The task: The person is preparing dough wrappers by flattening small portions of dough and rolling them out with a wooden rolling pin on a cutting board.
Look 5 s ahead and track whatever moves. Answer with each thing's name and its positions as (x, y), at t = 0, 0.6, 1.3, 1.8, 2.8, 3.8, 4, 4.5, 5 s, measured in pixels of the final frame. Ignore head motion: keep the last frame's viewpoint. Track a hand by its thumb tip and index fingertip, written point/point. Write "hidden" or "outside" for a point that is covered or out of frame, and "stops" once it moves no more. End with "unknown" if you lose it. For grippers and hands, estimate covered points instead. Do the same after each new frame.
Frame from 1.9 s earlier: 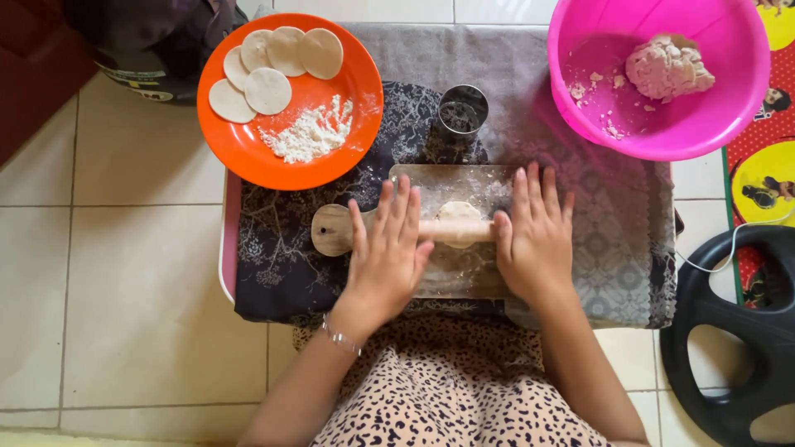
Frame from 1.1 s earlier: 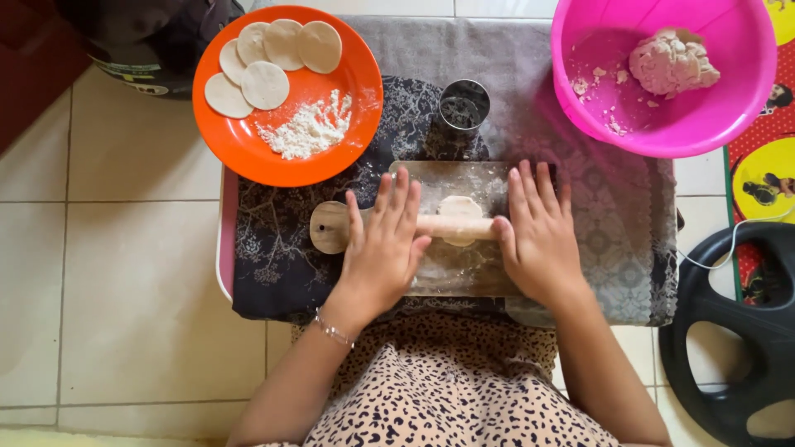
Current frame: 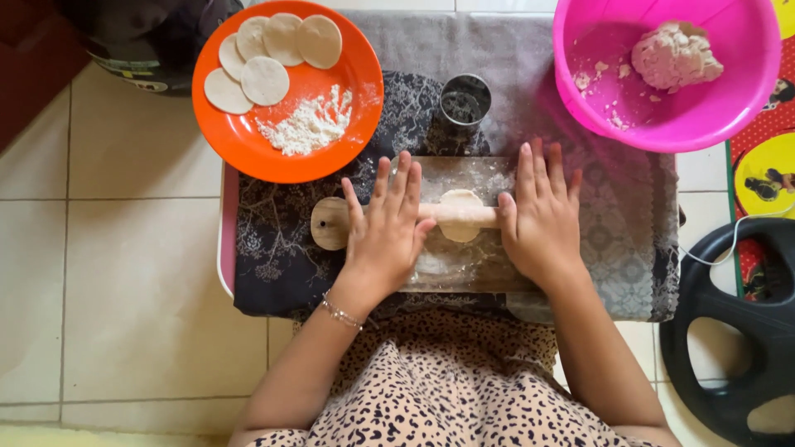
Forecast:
wooden rolling pin: (460, 216) (457, 226) (455, 206) (456, 209) (458, 226) (455, 210) (457, 209) (456, 189) (455, 226)
left hand: (431, 217)/(416, 164) (424, 230)/(413, 180) (414, 155)/(400, 104) (420, 168)/(397, 113) (423, 202)/(395, 148) (415, 165)/(387, 115) (415, 167)/(388, 117) (422, 131)/(391, 79) (426, 211)/(406, 158)
right hand: (504, 198)/(525, 147) (502, 214)/(516, 168) (496, 178)/(513, 133) (499, 192)/(514, 142) (502, 220)/(525, 171) (492, 186)/(517, 139) (493, 184)/(518, 137) (491, 147)/(516, 110) (491, 223)/(515, 173)

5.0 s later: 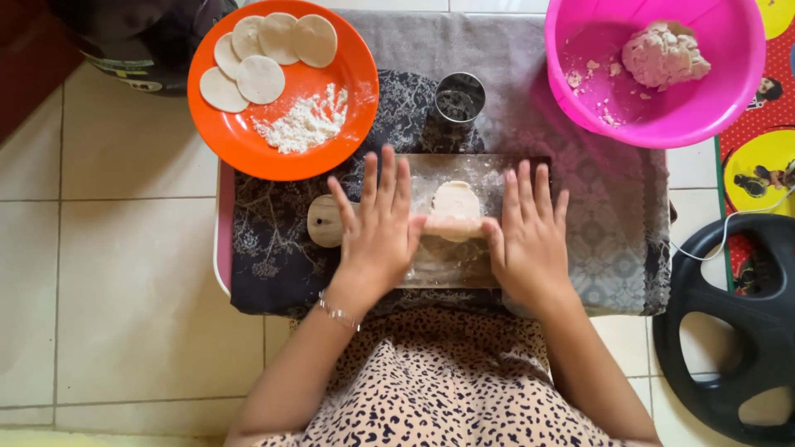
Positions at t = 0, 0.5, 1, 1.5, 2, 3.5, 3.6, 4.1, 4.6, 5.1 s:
wooden rolling pin: (452, 227) (454, 238) (530, 202) (531, 183) (547, 198) stops
flattened piece of dough: (455, 209) (455, 209) (455, 209) (455, 209) (455, 209) (460, 225) (461, 223) (457, 220) stops
left hand: (423, 212)/(403, 160) (422, 231)/(406, 180) (432, 190)/(432, 166) (467, 197)/(463, 181) (470, 195)/(459, 190) (446, 207)/(447, 205) (446, 207)/(449, 203) (444, 205)/(449, 192) (438, 207)/(426, 197) (439, 202)/(428, 204)
right hand: (488, 224)/(511, 173) (488, 238)/(513, 189) (545, 240)/(558, 229) (538, 209)/(560, 198) (510, 235)/(524, 220) (470, 223)/(472, 190) (471, 223)/(472, 189) (472, 229)/(483, 227) stops

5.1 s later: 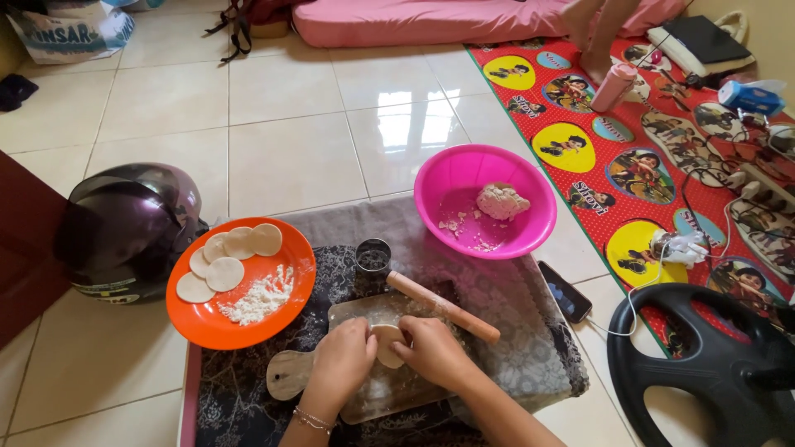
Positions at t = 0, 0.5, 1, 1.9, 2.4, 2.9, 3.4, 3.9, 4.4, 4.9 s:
wooden rolling pin: (443, 307) (443, 307) (443, 307) (443, 307) (443, 307) (435, 311) (375, 348) (376, 341) (377, 344) (379, 359)
flattened piece of dough: (389, 345) (388, 345) (387, 329) (359, 349) (390, 353) (386, 354) (378, 351) stops
left hand: (371, 338)/(363, 342) (372, 341)/(361, 348) (368, 312)/(384, 348) (351, 334)/(350, 327) (379, 352)/(375, 335) (372, 353)/(361, 339) (352, 337)/(343, 312) (346, 329)/(331, 293) (348, 327)/(327, 290) (359, 363)/(337, 323)
right hand: (399, 348)/(408, 347) (397, 348)/(408, 349) (399, 333)/(401, 327) (419, 343)/(413, 329) (406, 348)/(407, 337) (444, 331)/(450, 306) (405, 362)/(393, 337) (405, 320)/(406, 291) (404, 319)/(409, 285) (414, 351)/(411, 310)

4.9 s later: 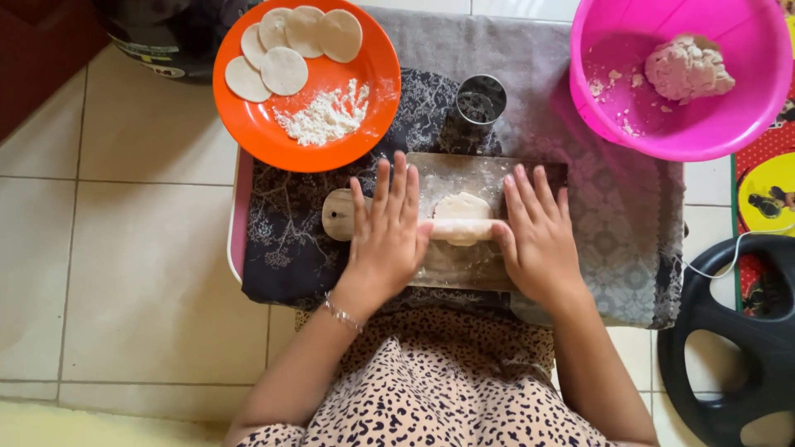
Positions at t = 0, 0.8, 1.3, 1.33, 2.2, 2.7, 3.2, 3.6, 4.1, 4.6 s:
wooden rolling pin: (460, 230) (459, 222) (460, 232) (459, 230) (460, 222) (462, 207) (462, 218) (463, 197) (465, 212) (463, 204)
left hand: (425, 217)/(412, 165) (428, 204)/(410, 152) (431, 226)/(414, 175) (432, 223)/(414, 172) (432, 233)/(430, 206) (435, 158)/(417, 106) (438, 186)/(417, 130) (438, 143)/(416, 88) (441, 176)/(421, 122) (441, 168)/(422, 112)
right hand: (495, 226)/(507, 177) (496, 209)/(506, 163) (496, 226)/(505, 180) (496, 222)/(505, 176) (493, 238)/(508, 206) (495, 178)/(509, 135) (500, 200)/(511, 150) (497, 163)/(511, 116) (501, 189)/(515, 142) (495, 183)/(511, 131)

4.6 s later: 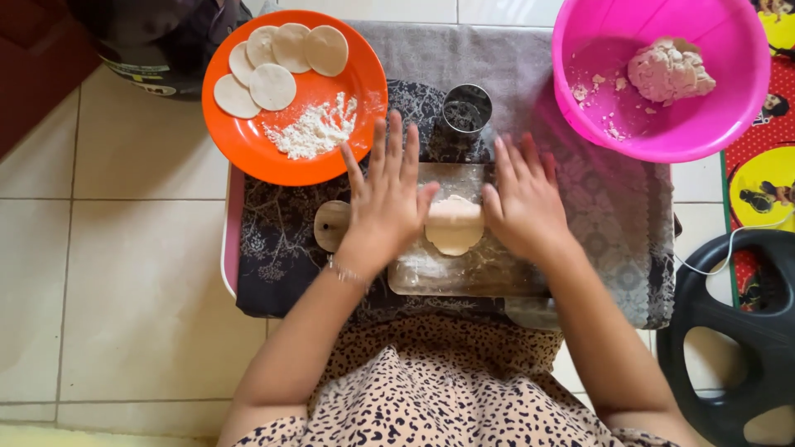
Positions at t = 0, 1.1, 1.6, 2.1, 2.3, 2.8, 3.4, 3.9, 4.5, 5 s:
wooden rolling pin: (453, 214) (454, 234) (457, 233) (456, 213) (455, 200) (454, 224) (455, 211) (451, 239) (453, 232) (456, 205)
left hand: (432, 178)/(411, 124) (435, 228)/(422, 173) (434, 216)/(425, 164) (439, 174)/(423, 121) (437, 151)/(418, 98) (437, 205)/(424, 151) (435, 174)/(413, 121) (433, 236)/(421, 184) (429, 226)/(416, 174) (437, 169)/(417, 116)
right hand: (485, 191)/(499, 141) (487, 226)/(503, 175) (493, 220)/(505, 169) (488, 179)/(504, 135) (487, 158)/(503, 117) (483, 208)/(495, 161) (484, 180)/(501, 137) (484, 235)/(497, 188) (480, 226)/(498, 174) (481, 170)/(496, 125)

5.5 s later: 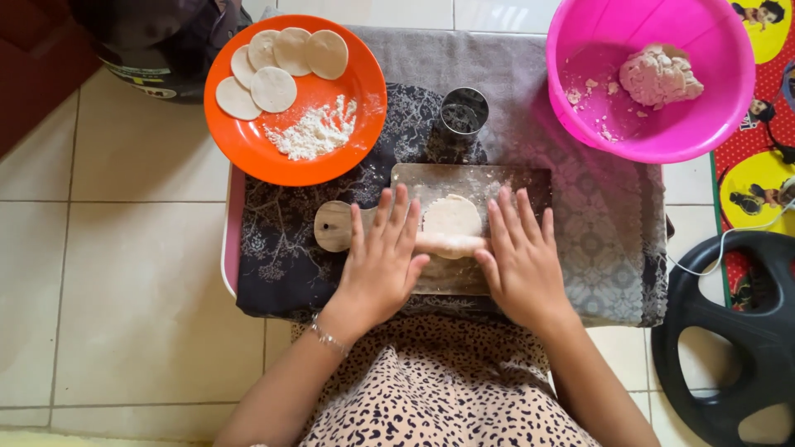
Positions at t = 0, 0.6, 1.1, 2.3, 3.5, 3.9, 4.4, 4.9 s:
wooden rolling pin: (451, 245) (449, 247) (448, 233) (453, 223) (540, 192) (529, 188) (553, 179) (553, 179)
left hand: (426, 253)/(417, 200) (425, 260)/(416, 208) (423, 236)/(409, 184) (427, 206)/(413, 156) (464, 213)/(465, 174) (459, 212)/(463, 194) (471, 204)/(466, 200) (444, 202)/(447, 188)
right hand: (476, 252)/(491, 203) (477, 255)/(493, 205) (477, 228)/(495, 179) (484, 204)/(502, 160) (535, 224)/(561, 219) (524, 219)/(553, 204) (484, 227)/(498, 203) (467, 218)/(474, 213)

